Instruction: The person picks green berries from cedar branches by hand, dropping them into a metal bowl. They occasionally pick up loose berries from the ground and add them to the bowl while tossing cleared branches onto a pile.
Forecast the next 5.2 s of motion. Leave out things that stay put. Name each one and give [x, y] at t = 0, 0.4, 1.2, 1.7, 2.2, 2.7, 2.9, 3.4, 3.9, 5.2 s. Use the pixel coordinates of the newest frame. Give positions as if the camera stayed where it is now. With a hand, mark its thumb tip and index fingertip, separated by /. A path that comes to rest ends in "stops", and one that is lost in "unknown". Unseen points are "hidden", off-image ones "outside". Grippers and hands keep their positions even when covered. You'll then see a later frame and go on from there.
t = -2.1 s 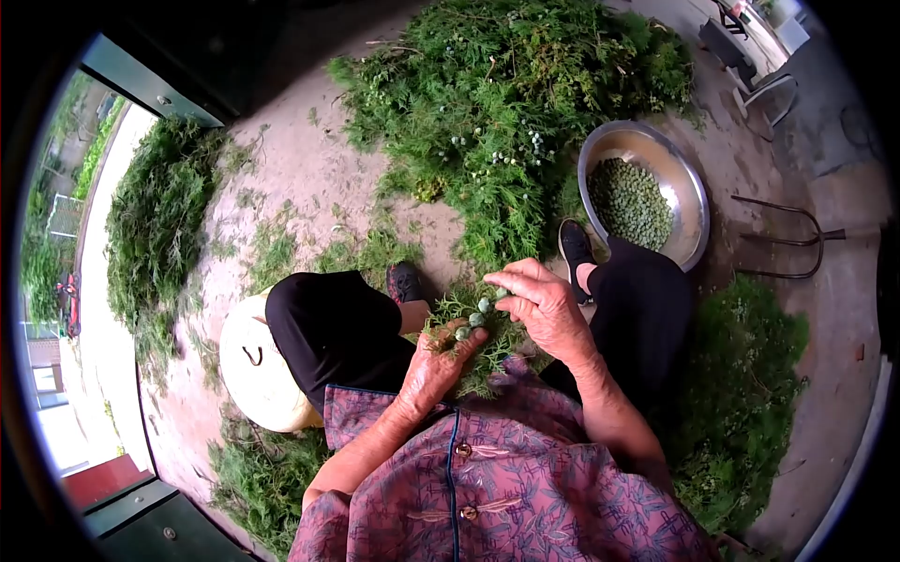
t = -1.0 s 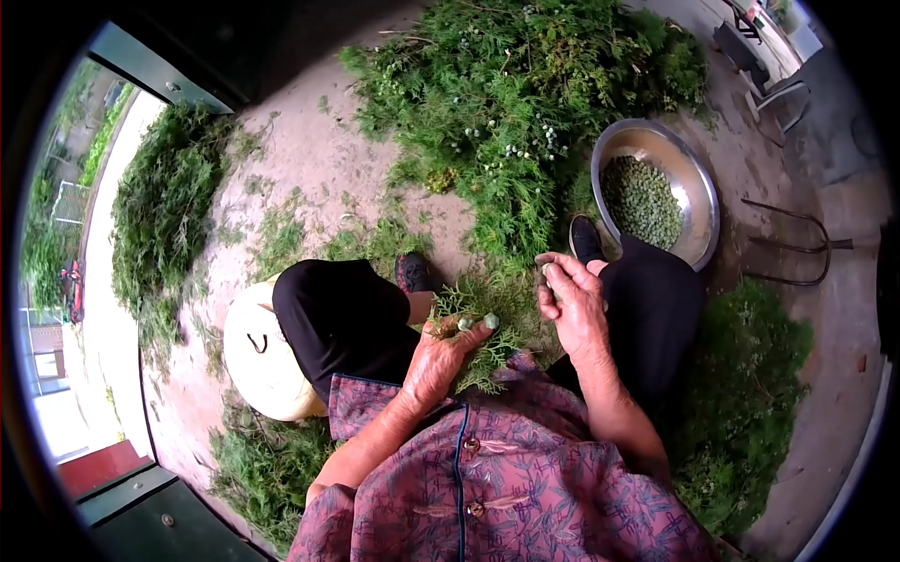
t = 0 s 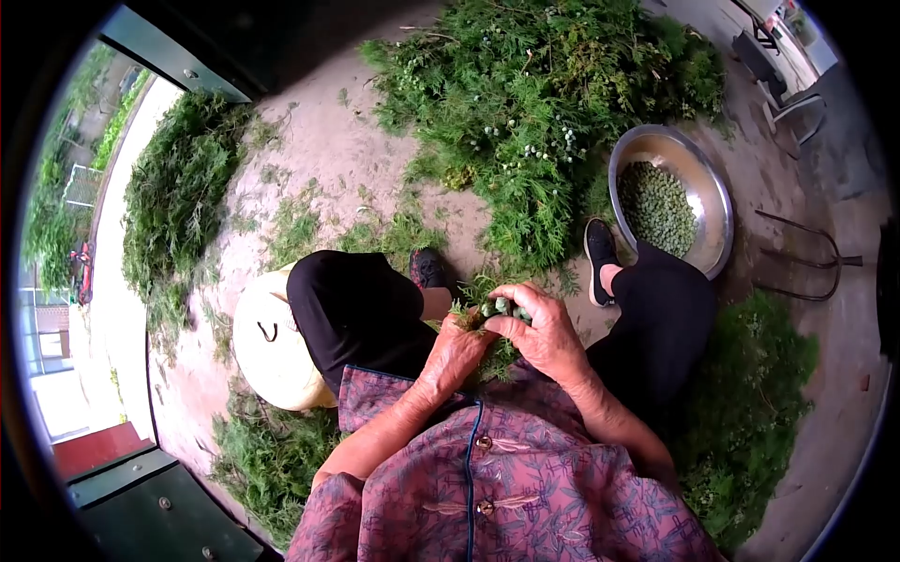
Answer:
small cedar sprig: [488, 334] [503, 339] [515, 344] [510, 326] [512, 334] hidden hidden hidden hidden hidden
broad leafy cedar branch: hidden hidden hidden hidden hidden hidden hidden hidden [481, 111] [492, 77]
handful of green berries: [506, 308] [551, 325] [632, 288] [672, 268] hidden hidden hidden hidden hidden hidden
left hand: [501, 321]/[501, 318] [507, 337]/[505, 337] [510, 358]/[494, 353] [514, 336]/[505, 333] [511, 362]/[516, 351] [121, 220]/[135, 218] [209, 162]/[220, 153] [590, 185]/[588, 179] [561, 100]/[557, 93] [519, 55]/[521, 50]
right hand: [492, 318]/[499, 294] [537, 295]/[532, 302] [531, 356]/[551, 360] [671, 242]/[667, 245] [743, 230]/[735, 223] [727, 225]/[723, 218] [705, 205]/[702, 199] [593, 181]/[586, 181] [496, 122]/[497, 110] [548, 47]/[558, 33]

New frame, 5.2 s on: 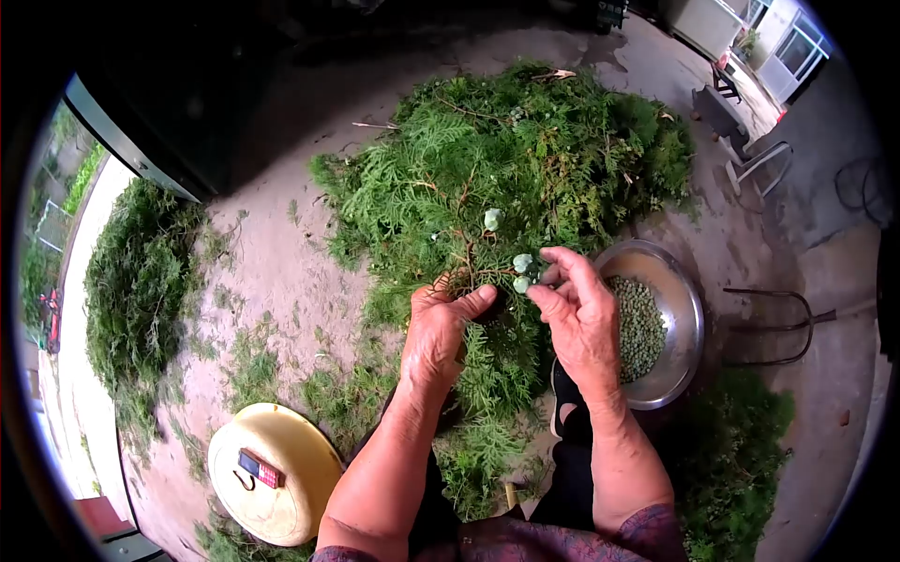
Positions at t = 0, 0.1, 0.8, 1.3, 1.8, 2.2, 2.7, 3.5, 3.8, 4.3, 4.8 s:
broad leafy cedar branch: [453, 225] [456, 224] [442, 263] [455, 264] [473, 245] [472, 242] [495, 241] [494, 248] [499, 254] [511, 263] [513, 262]
handful of green berries: [522, 273] [528, 270] [526, 271] [546, 276] [567, 267] [601, 273] [583, 279] [617, 277] hidden hidden hidden
left hand: [494, 288]/[496, 272] [501, 288]/[501, 270] [511, 276]/[512, 274] [520, 289]/[521, 286] [552, 298]/[539, 292] [554, 306]/[523, 292] [558, 302]/[536, 294] [510, 275]/[508, 281] [517, 276]/[516, 281] [508, 281]/[516, 295] [531, 297]/[522, 275]
right hand: [534, 288]/[547, 254] [517, 296]/[542, 251] [529, 283]/[528, 261] [561, 270]/[542, 266] [571, 267]/[567, 255] [611, 252]/[601, 253] [562, 278]/[573, 263] [623, 258]/[611, 261] [553, 293]/[543, 281] [569, 280]/[562, 264] [545, 297]/[549, 275]

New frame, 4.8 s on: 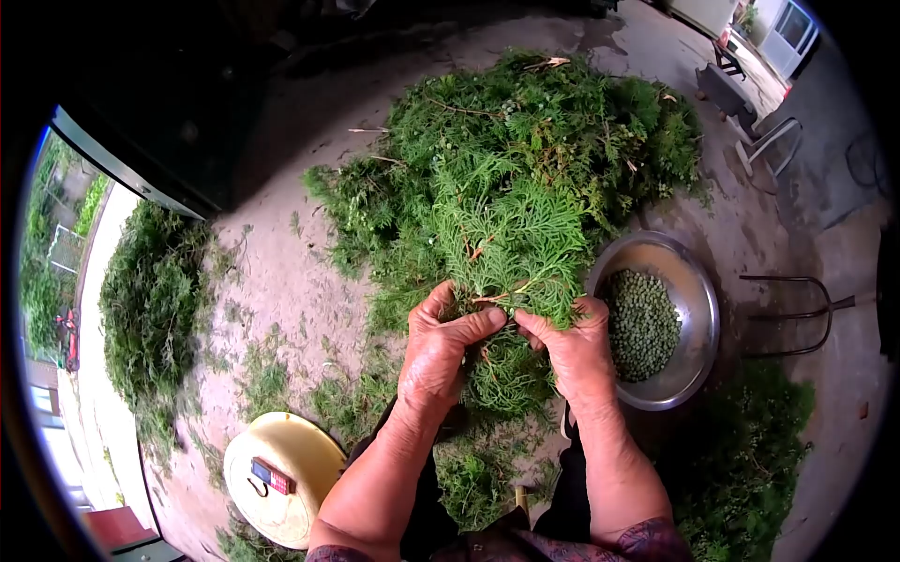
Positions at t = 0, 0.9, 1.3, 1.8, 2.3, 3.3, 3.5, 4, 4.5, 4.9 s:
broad leafy cedar branch: [509, 264] [522, 287] [531, 281] [517, 272] [535, 274] [588, 322] [543, 306] [458, 284] [451, 276] [445, 277]
left hand: [502, 314]/[492, 289] [517, 335]/[508, 316] [499, 307]/[493, 306] [491, 295]/[489, 308] [504, 301]/[501, 325] [540, 324]/[527, 351] [513, 307]/[503, 332] [421, 264]/[439, 268] [420, 269]/[435, 262] [414, 277]/[415, 268]
right hand: [521, 311]/[523, 287] [533, 326]/[519, 289] [531, 333]/[527, 283] [612, 277]/[613, 269] [715, 321]/[709, 317] [578, 326]/[573, 310] [627, 304]/[627, 287] [612, 333]/[604, 324] [502, 374]/[502, 362] [516, 351]/[512, 331]

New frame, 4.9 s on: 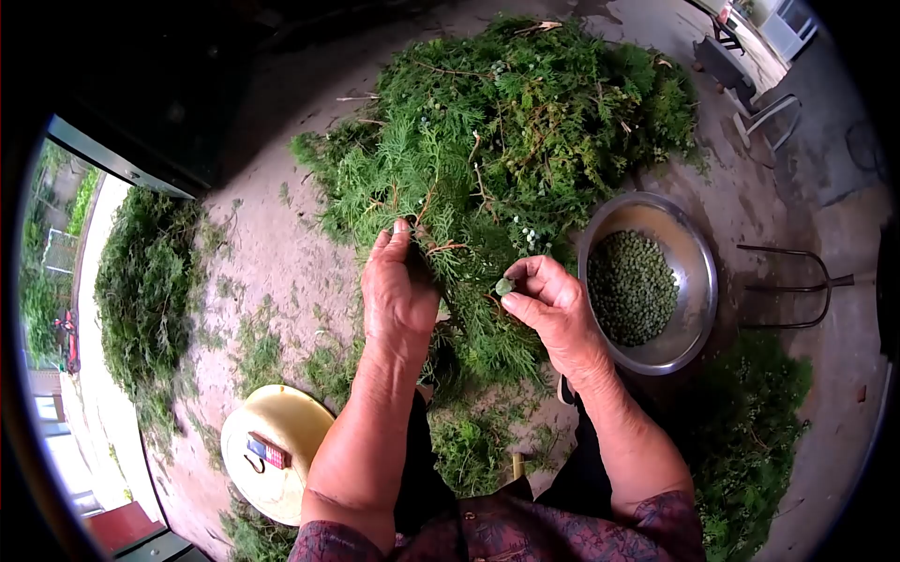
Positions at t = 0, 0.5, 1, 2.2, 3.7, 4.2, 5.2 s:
broad leafy cedar branch: [429, 222] [462, 234] [442, 247] [62, 244] hidden hidden hidden
cedar branch with berry clusters: hidden hidden hidden hidden [447, 230] [493, 296] outside
left hand: [398, 224]/[400, 218] [423, 230]/[425, 229] [417, 246]/[414, 236] [178, 321]/[193, 303] [382, 257]/[396, 251] [459, 325]/[431, 284] outside
right hand: [506, 297]/[501, 277] [537, 265]/[533, 267] [612, 240]/[601, 247] [581, 243]/[577, 230] [513, 225]/[523, 215] [571, 297]/[562, 274] outside

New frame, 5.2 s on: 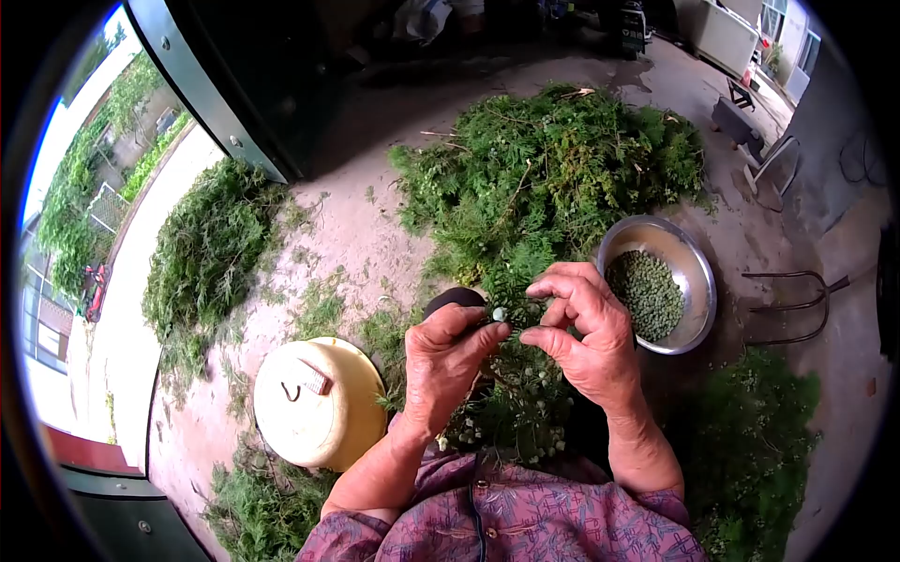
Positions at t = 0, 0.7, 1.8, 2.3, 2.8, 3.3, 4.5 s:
cedar branch with berry clusters: [513, 386] [479, 352] [496, 343] [503, 359] [502, 363] [503, 350] [495, 350]
handful of green berries: [499, 315] hidden [566, 265] [494, 281] [507, 282] [549, 262] [580, 277]
left hand: [503, 329]/[493, 321] [444, 321]/[446, 323] [474, 287]/[477, 283] [486, 301]/[489, 288] [482, 305]/[482, 302] [484, 286]/[486, 279] [467, 272]/[468, 262]
right hand: [528, 331]/[536, 287] [544, 286]/[537, 278] [562, 271]/[562, 252] [502, 289]/[498, 270] [491, 294]/[495, 273] [556, 258]/[546, 249] [593, 248]/[579, 249]

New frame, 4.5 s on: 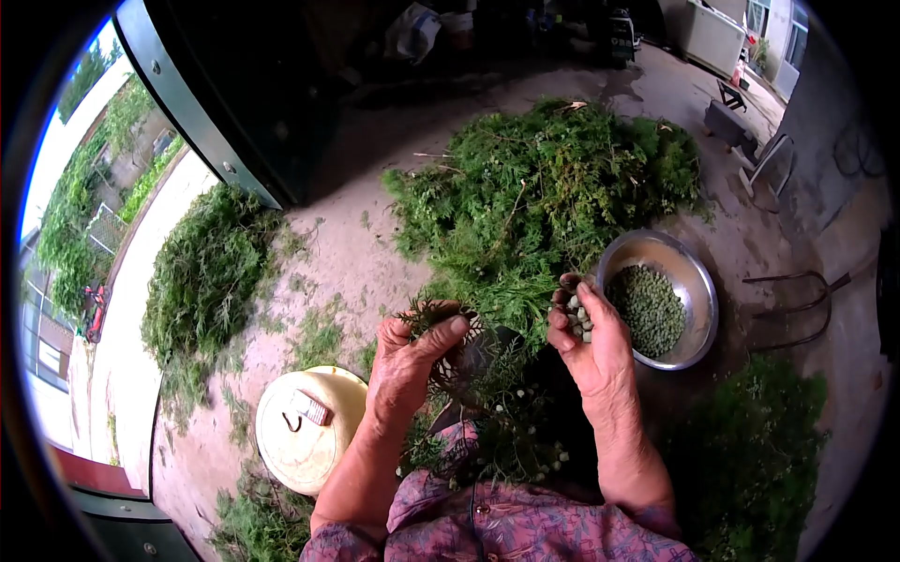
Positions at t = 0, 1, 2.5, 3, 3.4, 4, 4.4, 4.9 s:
cedar branch with berry clusters: [492, 393] [450, 406] [465, 425] [474, 412] [482, 402] [489, 409] [472, 406] [480, 403]
left hand: [460, 322]/[461, 308] [361, 340]/[348, 317] [456, 425]/[440, 414] [459, 415]/[447, 406] [527, 390]/[517, 381] [517, 389]/[514, 380] [492, 382]/[495, 380] [487, 386]/[488, 382]
right hand: [592, 284]/[577, 286] [465, 446]/[462, 430] [478, 460]/[485, 441] [495, 438]/[490, 421] [501, 440]/[495, 429] [529, 379]/[537, 363] [545, 365]/[542, 354] [521, 373]/[517, 372]

